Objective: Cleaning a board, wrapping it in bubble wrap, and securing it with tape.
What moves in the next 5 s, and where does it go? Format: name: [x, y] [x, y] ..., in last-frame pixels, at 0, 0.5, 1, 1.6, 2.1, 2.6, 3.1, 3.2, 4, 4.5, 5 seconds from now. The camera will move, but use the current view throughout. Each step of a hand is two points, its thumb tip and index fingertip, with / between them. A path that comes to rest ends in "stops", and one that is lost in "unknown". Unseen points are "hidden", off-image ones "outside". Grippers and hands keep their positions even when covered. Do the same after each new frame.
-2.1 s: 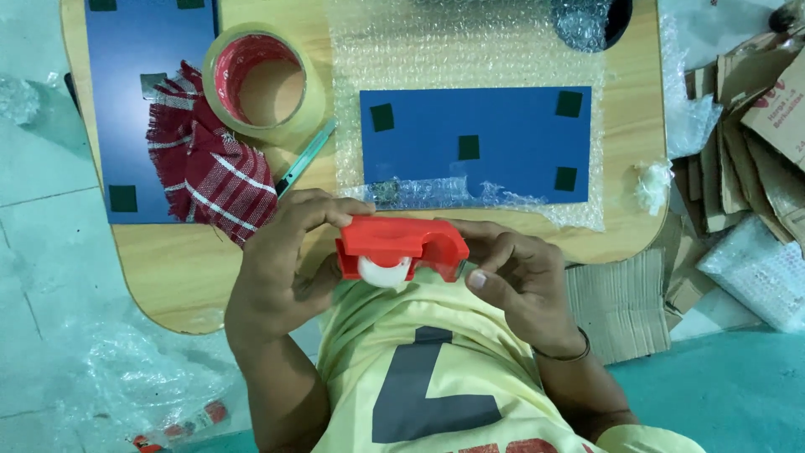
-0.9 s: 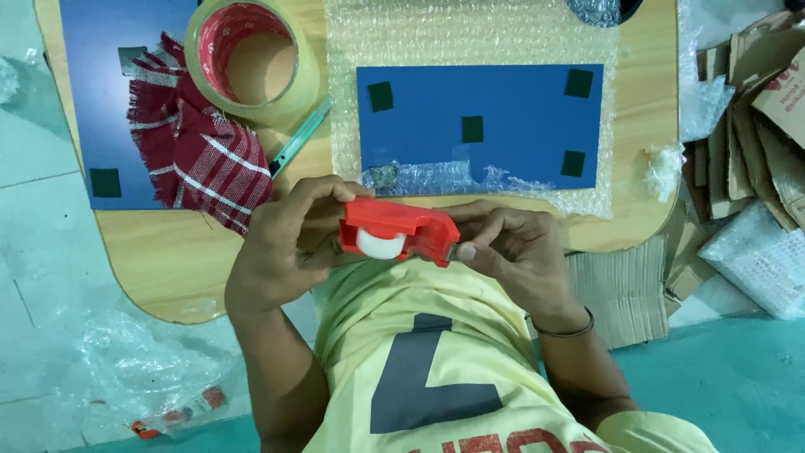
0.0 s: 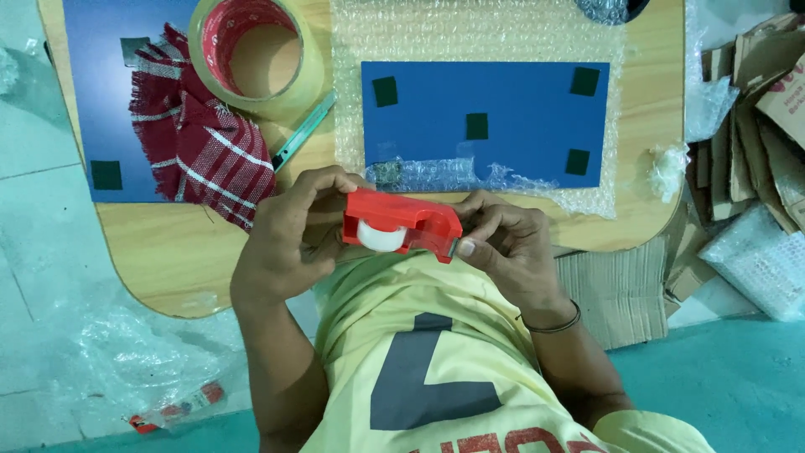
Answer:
red tape dispenser: [400, 224] [369, 237] [165, 278] [211, 255] stops
piece of clear tape: hidden [447, 248] [506, 230] [529, 222] [551, 215] [557, 186] [554, 187] [554, 186] [554, 178] [540, 168] hidden
left hand: [352, 230]/[359, 181] [328, 241]/[315, 207] [163, 313]/[102, 272] [444, 320]/[408, 248] [538, 197]/[541, 201] [541, 178]/[539, 180] [534, 181]/[540, 182] [529, 179]/[545, 181] [537, 169]/[540, 171] [523, 167]/[534, 132] [517, 160]/[516, 115]
right hand: [460, 243]/[464, 245] [495, 264]/[484, 258] [501, 255]/[502, 238] [493, 263]/[607, 226] [529, 230]/[599, 168] [561, 212]/[551, 194] [544, 203]/[550, 193] [547, 197]/[551, 191] [550, 194]/[549, 184] [563, 185]/[598, 142] [562, 181]/[599, 139]

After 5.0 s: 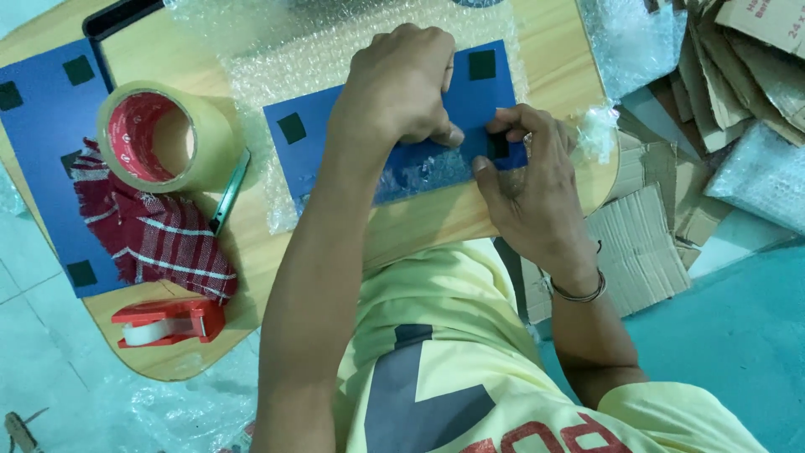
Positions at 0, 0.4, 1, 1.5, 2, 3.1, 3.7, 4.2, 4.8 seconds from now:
left hand: [448, 148]/[428, 105] [455, 127]/[435, 91] [460, 131]/[431, 107] [458, 116]/[433, 115] [440, 128]/[421, 118] [342, 217]/[339, 192] [344, 221]/[338, 192] [356, 225]/[343, 196] [357, 225]/[343, 197]
right hand: [482, 164]/[501, 114] [482, 164]/[504, 112] [517, 188]/[528, 138] [522, 167]/[530, 145] [522, 152]/[526, 137] [490, 188]/[483, 155] [469, 208]/[465, 141] [473, 193]/[474, 143] [457, 177]/[471, 124]

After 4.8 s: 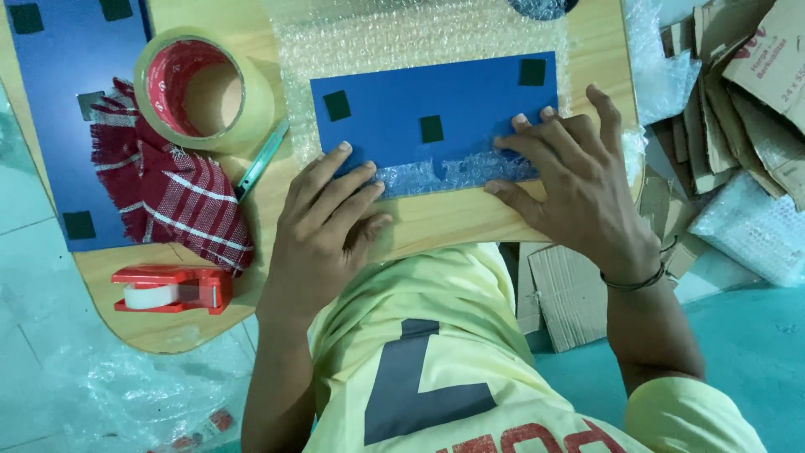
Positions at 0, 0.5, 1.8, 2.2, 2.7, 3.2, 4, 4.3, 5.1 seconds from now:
blue board with black pads: [436, 127] [436, 127] [440, 151] [438, 148] [442, 159] [437, 67] [422, 94] [444, 102] [444, 102]
bubble wrap sheet: [421, 42] [421, 42] [426, 57] [425, 57] [429, 66] [441, 33] [422, 40] [442, 35] [450, 64]
left hand: [389, 215]/[381, 186] [389, 218]/[383, 179] [385, 217]/[384, 189] [375, 222]/[376, 187] [355, 201]/[370, 180] [337, 37]/[343, 33] [350, 48]/[346, 42] [366, 2]/outside [327, 3]/[326, 0]
right hand: [485, 185]/[506, 137] [496, 200]/[504, 148] [512, 208]/[520, 155] [514, 206]/[516, 166] [542, 202]/[550, 179] [568, 27]/[572, 7] [495, 45]/[498, 18] outside outside

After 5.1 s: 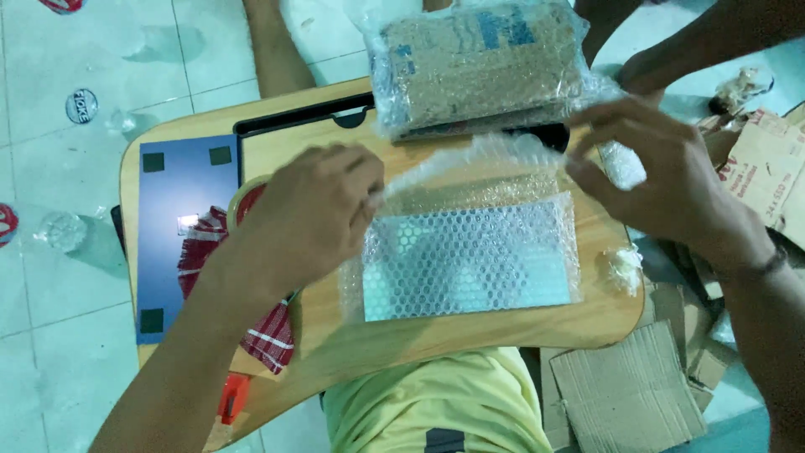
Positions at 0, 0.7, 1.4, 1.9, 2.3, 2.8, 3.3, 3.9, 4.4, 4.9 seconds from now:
red tape dispenser: [231, 395] [231, 395] [231, 395] [231, 395] [231, 395] [231, 395] [231, 395] [231, 395] [231, 395] [199, 382]
blue board with black pads: [464, 260] [464, 260] [462, 276] [473, 276] [476, 303] [472, 300] [475, 285] [455, 272] [429, 296] [429, 296]
bubble wrap sheet: [463, 226] [454, 265] [459, 275] [470, 275] [475, 301] [472, 297] [475, 281] [453, 270] [431, 290] [431, 290]
left hand: [373, 192]/[372, 189] [362, 320]/[384, 298] [372, 340]/[384, 322] [391, 337]/[393, 325] [352, 321]/[354, 303] [349, 288]/[356, 270] [367, 239]/[364, 236] [367, 221]/[360, 217] [243, 392]/[252, 306] [182, 413]/[202, 359]
right hand: [574, 167]/[585, 156] [565, 308]/[572, 294] [563, 325]/[548, 303] [594, 310]/[596, 304] [607, 302]/[606, 279] [589, 286]/[585, 263] [564, 224]/[566, 209] [533, 203]/[530, 182] [531, 215]/[530, 194] [529, 223]/[527, 202]

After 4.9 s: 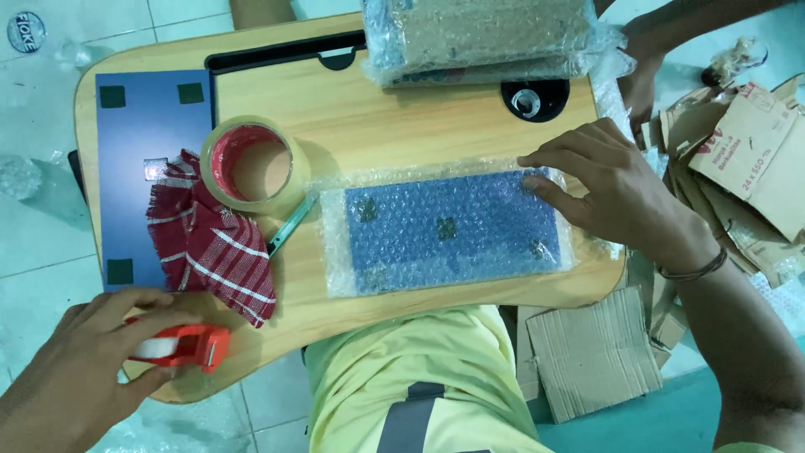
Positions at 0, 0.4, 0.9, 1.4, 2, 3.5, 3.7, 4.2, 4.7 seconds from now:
red tape dispenser: [179, 345] [238, 328] [383, 242] [379, 234] [377, 232] [379, 230] [380, 229] [386, 228] [389, 228]
left hand: [161, 378]/[181, 323] [250, 357]/[255, 291] [384, 257]/[400, 205] [371, 244]/[405, 196] [375, 254]/[401, 204] [359, 253]/[389, 195] [360, 253]/[392, 198] [362, 253]/[394, 196] [369, 254]/[394, 194]
right hand: [529, 186]/[528, 164] [523, 190]/[521, 171] [430, 267]/[431, 213] [431, 236]/[433, 225] [468, 248]/[471, 252] [451, 237]/[472, 233] stops

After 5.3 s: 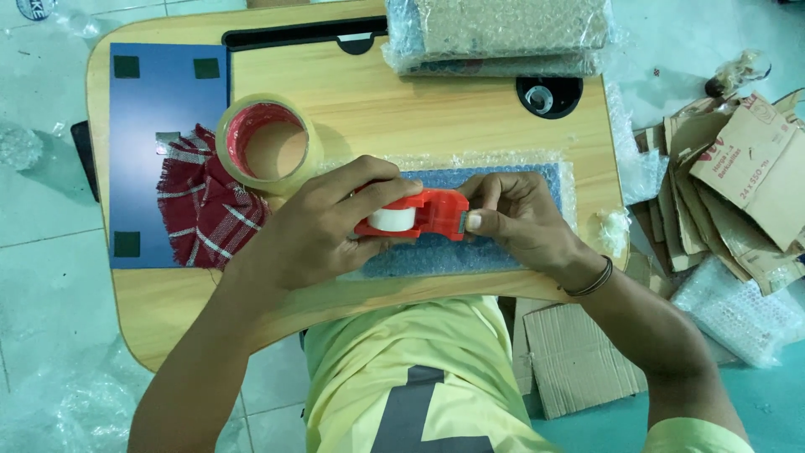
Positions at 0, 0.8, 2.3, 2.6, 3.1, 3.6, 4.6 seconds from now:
red tape dispenser: [411, 215] [410, 218] [254, 277] [222, 318] [205, 330] stops
piece of clear tape: hidden [467, 224] [474, 228] [466, 229] [462, 248] [446, 269] [400, 153]
left hand: [385, 250]/[414, 187] [405, 250]/[416, 196] [264, 315]/[245, 248] [236, 364]/[220, 296] [238, 341]/[209, 316] [424, 295]/[423, 279] [373, 131]/[386, 124]
right hand: [469, 227]/[491, 224] [469, 228]/[491, 227] [483, 230]/[487, 217] [476, 231]/[470, 212] [493, 259]/[455, 181] [469, 265]/[410, 199] [406, 185]/[419, 173]

